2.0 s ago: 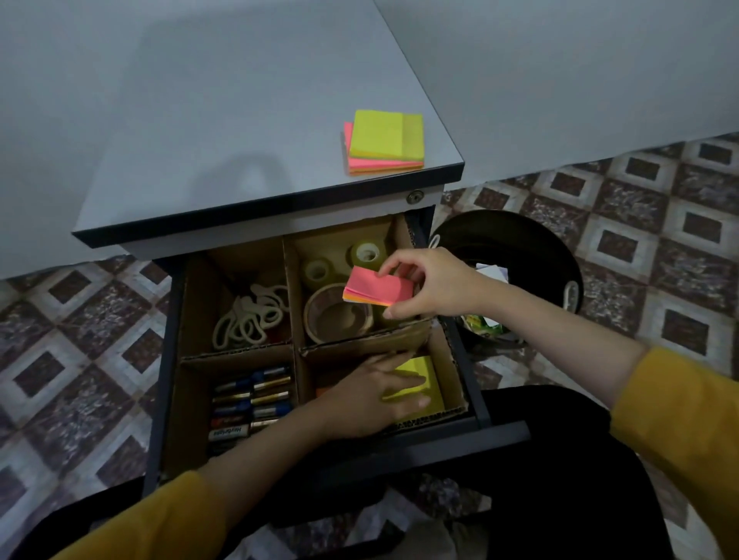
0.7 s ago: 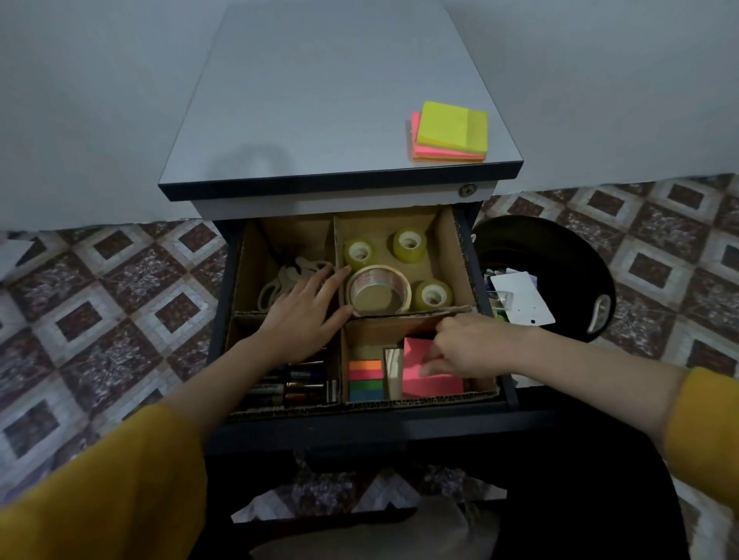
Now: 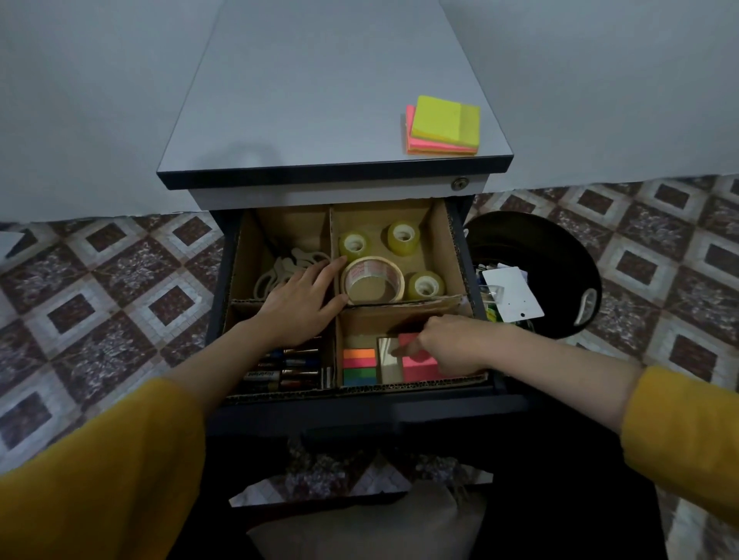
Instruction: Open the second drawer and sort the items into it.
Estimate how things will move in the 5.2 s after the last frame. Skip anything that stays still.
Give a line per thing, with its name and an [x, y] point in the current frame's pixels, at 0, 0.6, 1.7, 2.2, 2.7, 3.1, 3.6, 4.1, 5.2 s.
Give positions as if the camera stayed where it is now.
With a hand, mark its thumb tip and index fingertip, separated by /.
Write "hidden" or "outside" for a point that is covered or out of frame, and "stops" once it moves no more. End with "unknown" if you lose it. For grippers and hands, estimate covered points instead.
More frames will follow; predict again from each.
pink sticky note pad: [419, 359] [436, 356] stops
yellow sticky note pad with pink underside: [446, 122] [446, 122] [450, 131] [422, 106] [346, 147] [345, 149] [343, 147] [343, 152] [427, 350]
green sticky note pad: hidden hidden hidden [448, 138] [432, 135] [437, 136] [432, 142] [430, 144] [415, 274]
left hand: [348, 292]/[344, 249] [372, 172]/[369, 179] [441, 161]/[462, 91] [422, 141]/[424, 63] [350, 178]/[345, 109] [356, 187]/[325, 147] [340, 181]/[318, 132] [338, 183]/[333, 121] [433, 375]/[437, 330]
right hand: [434, 353]/[408, 355] [469, 184]/[461, 188] [478, 154]/[476, 131] [474, 161]/[481, 130] [433, 165]/[440, 95] [428, 170]/[451, 128] [428, 174]/[447, 128] [422, 174]/[429, 119] [412, 297]/[405, 246]

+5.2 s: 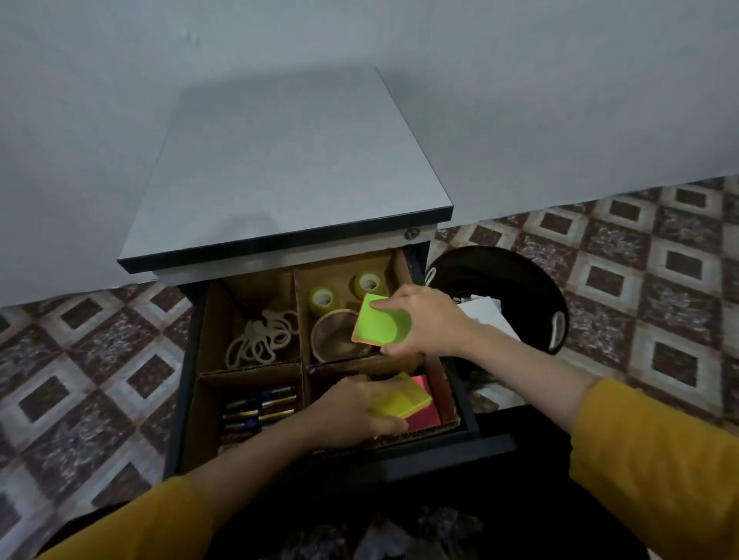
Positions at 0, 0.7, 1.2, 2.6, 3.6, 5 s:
yellow sticky note pad with pink underside: [400, 398] [407, 405] [414, 402] [406, 402] hidden hidden
green sticky note pad: [380, 322] [378, 323] [378, 322] [378, 324] [380, 396] [390, 416]
left hand: [408, 425]/[408, 376] [392, 419]/[414, 387] [404, 414]/[420, 375] [364, 408]/[364, 412] [323, 340]/[309, 305] [308, 340]/[294, 305]
right hand: [378, 347]/[367, 297] [374, 350]/[366, 300] [374, 350]/[368, 300] [374, 350]/[367, 296] [388, 421]/[358, 386] [381, 371]/[367, 366]

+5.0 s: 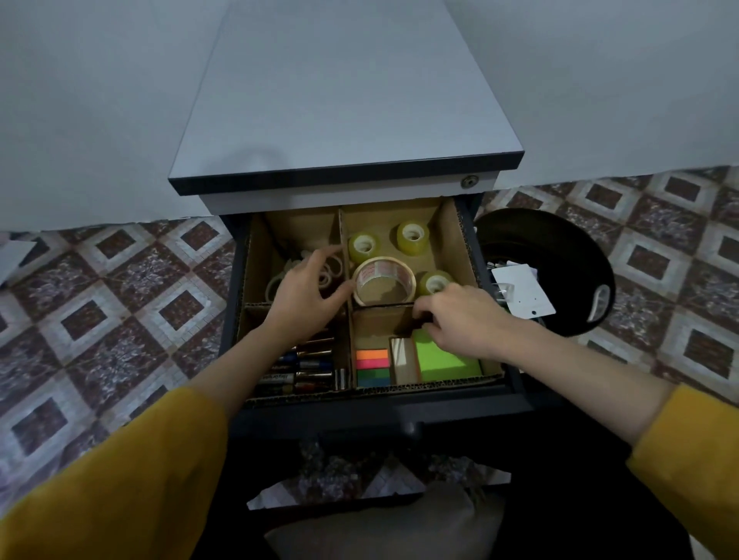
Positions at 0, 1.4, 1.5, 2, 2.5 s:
grey drawer with cardboard dividers: [360, 316] [362, 320] [359, 309] [354, 254] [354, 228]
left hand: [354, 282]/[340, 247] [327, 393]/[330, 429] [326, 373]/[327, 407] [324, 275]/[312, 305] [322, 215]/[315, 241]
right hand: [425, 320]/[410, 315] [395, 396]/[421, 406] [391, 376]/[420, 388] [378, 272]/[402, 288] [372, 213]/[390, 232]

